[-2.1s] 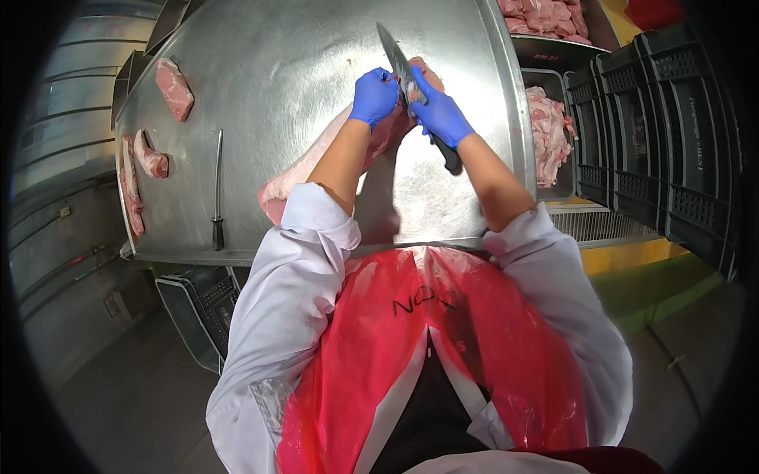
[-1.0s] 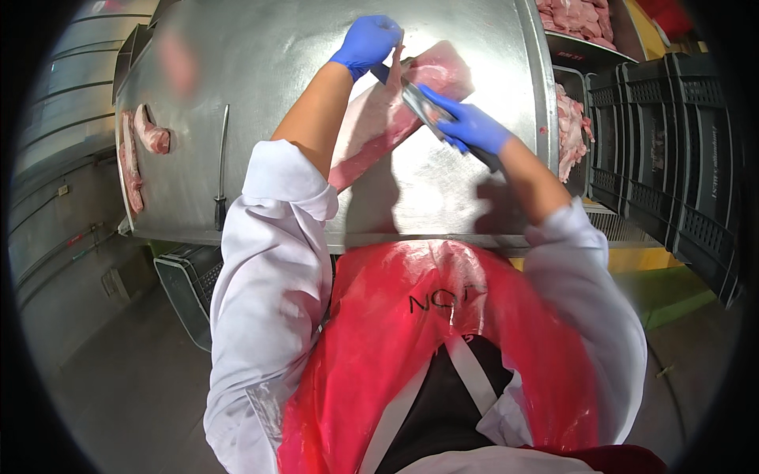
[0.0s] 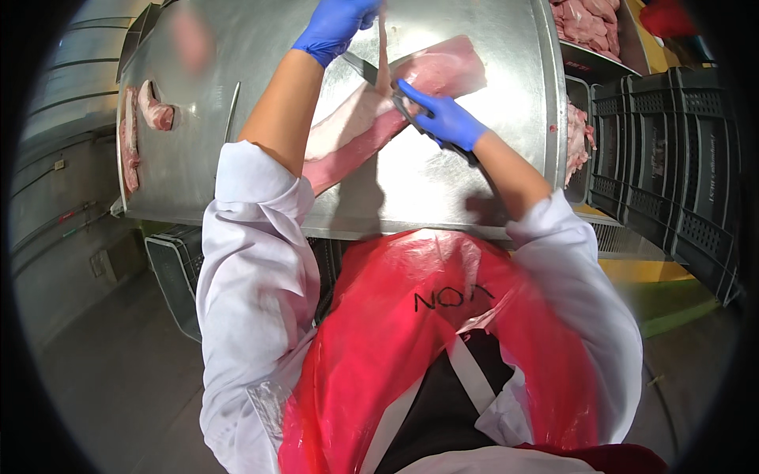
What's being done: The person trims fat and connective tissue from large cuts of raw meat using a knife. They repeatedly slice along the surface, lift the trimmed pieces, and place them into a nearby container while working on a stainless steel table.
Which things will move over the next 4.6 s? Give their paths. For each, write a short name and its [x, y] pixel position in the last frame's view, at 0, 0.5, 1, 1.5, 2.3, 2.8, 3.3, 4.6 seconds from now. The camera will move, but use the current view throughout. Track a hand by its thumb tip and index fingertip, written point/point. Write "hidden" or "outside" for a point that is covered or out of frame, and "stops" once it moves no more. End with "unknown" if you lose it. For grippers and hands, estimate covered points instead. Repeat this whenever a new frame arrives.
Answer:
black-handled butcher knife: [403, 102] [419, 158] [368, 132] [371, 192] [322, 174] [298, 164] [287, 202] [466, 148]
long pork loin: [382, 116] [382, 113] [388, 106] [396, 104] [393, 104] [383, 105] [370, 105] [370, 105]
long strip of fatty meat trim: [383, 53] [347, 67] [333, 86] [285, 113] [203, 165] [194, 160] [183, 152] [392, 176]
left hand: [375, 5]/[376, 7] outside/[321, 0] outside [217, 7]/[223, 6] [86, 96]/[86, 97] unknown
right hand: [427, 125]/[410, 97] [433, 173]/[419, 137] [377, 147]/[370, 112] [373, 196]/[369, 159] [326, 186]/[326, 150] [293, 167]/[292, 135] [289, 207]/[281, 183] [485, 167]/[475, 141]

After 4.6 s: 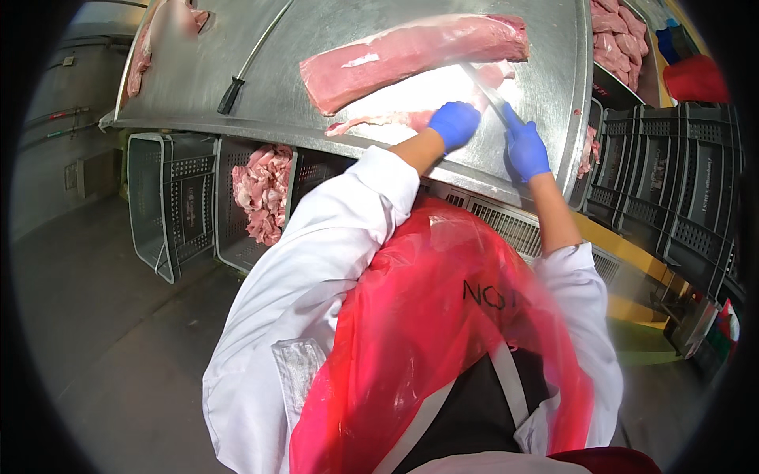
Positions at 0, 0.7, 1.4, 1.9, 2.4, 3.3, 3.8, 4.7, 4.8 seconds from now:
black-handled butcher knife: [497, 109] [506, 128] [483, 102] [501, 120] [576, 187] [483, 46] [496, 33] [471, 43] [472, 55]
long pork loin: [409, 52] [409, 52] [409, 52] [409, 52] [409, 52] [409, 52] [423, 65] stops
long strip of fatty meat trim: [417, 118] [422, 95] [420, 123] [347, 106] [647, 112] hidden hidden hidden hidden
left hand: [467, 121]/[468, 117] [467, 114]/[469, 95] [474, 139]/[471, 131] [345, 91]/[344, 91] unknown
right hand: [510, 131]/[507, 105] [522, 160]/[522, 133] [492, 121]/[490, 98] [515, 136]/[510, 123] [579, 205]/[562, 199] [481, 54]/[500, 37] [487, 39]/[507, 19] [461, 45]/[485, 31] [461, 59]/[485, 45]

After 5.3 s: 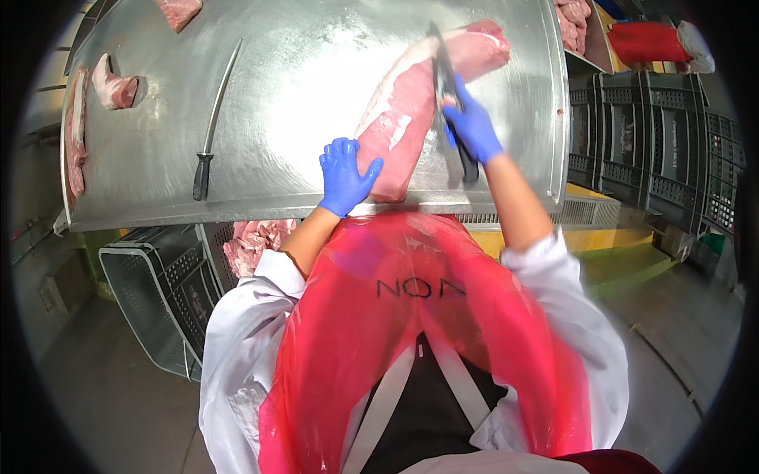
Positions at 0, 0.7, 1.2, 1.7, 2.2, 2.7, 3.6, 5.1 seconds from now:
black-handled butcher knife: [449, 101] [463, 78] [426, 73] [431, 140] [399, 128] [419, 200] [469, 67] [492, 51]
long pork loin: [413, 97] [407, 99] [402, 99] [402, 101] [407, 101] [405, 108] [410, 99] [437, 75]
thin strip of connective tissue: hidden hidden hidden [383, 64] [376, 73] [308, 111] [216, 295] hidden
left hand: [378, 162]/[359, 147] [415, 49]/[403, 57] [411, 42]/[403, 45] [381, 25]/[380, 30] [361, 22]/[364, 31] [243, 72]/[244, 74] [188, 325]/[191, 330] [485, 29]/[484, 22]
right hand: [444, 107]/[458, 78] [462, 82]/[477, 54] [420, 74]/[421, 52] [430, 138]/[423, 104] [405, 138]/[395, 105] [423, 195]/[405, 163] [469, 78]/[470, 47] [488, 55]/[498, 39]

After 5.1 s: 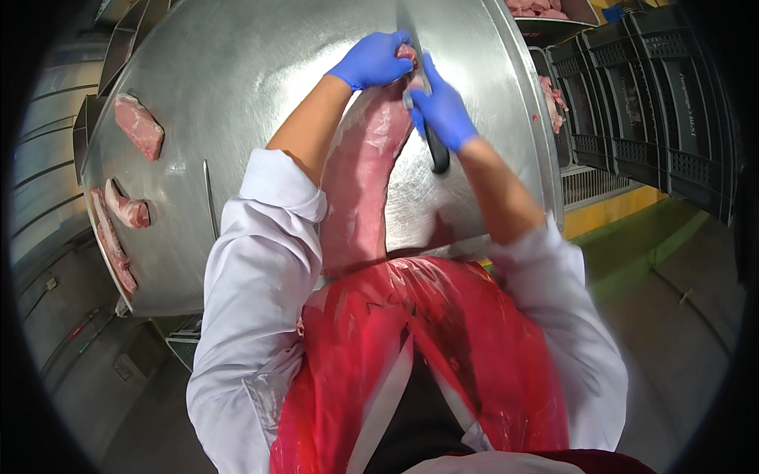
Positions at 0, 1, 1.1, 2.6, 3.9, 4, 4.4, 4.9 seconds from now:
black-handled butcher knife: [420, 85] [388, 128] [389, 135] [328, 287] [434, 90] [441, 96] [445, 76] [394, 120]
long pork loin: [368, 148] [349, 173] [346, 177] [343, 214] [343, 214] [396, 155] [392, 147] [378, 155]
long pink strip of meat membrane: [407, 55] [366, 84] [361, 85] [213, 413] hidden hidden hidden hidden
left hand: [403, 62]/[402, 50] [394, 33]/[391, 36] [386, 31]/[382, 33] outside/[162, 473] [348, 76]/[352, 76] [369, 55]/[374, 56] [370, 67]/[372, 70] [342, 73]/[346, 75]
right hand: [414, 96]/[425, 64] [386, 135]/[385, 97] [385, 142]/[384, 102] [338, 292]/[313, 270] [428, 100]/[442, 66] [434, 107]/[450, 73] [436, 88]/[455, 52] [396, 127]/[390, 94]

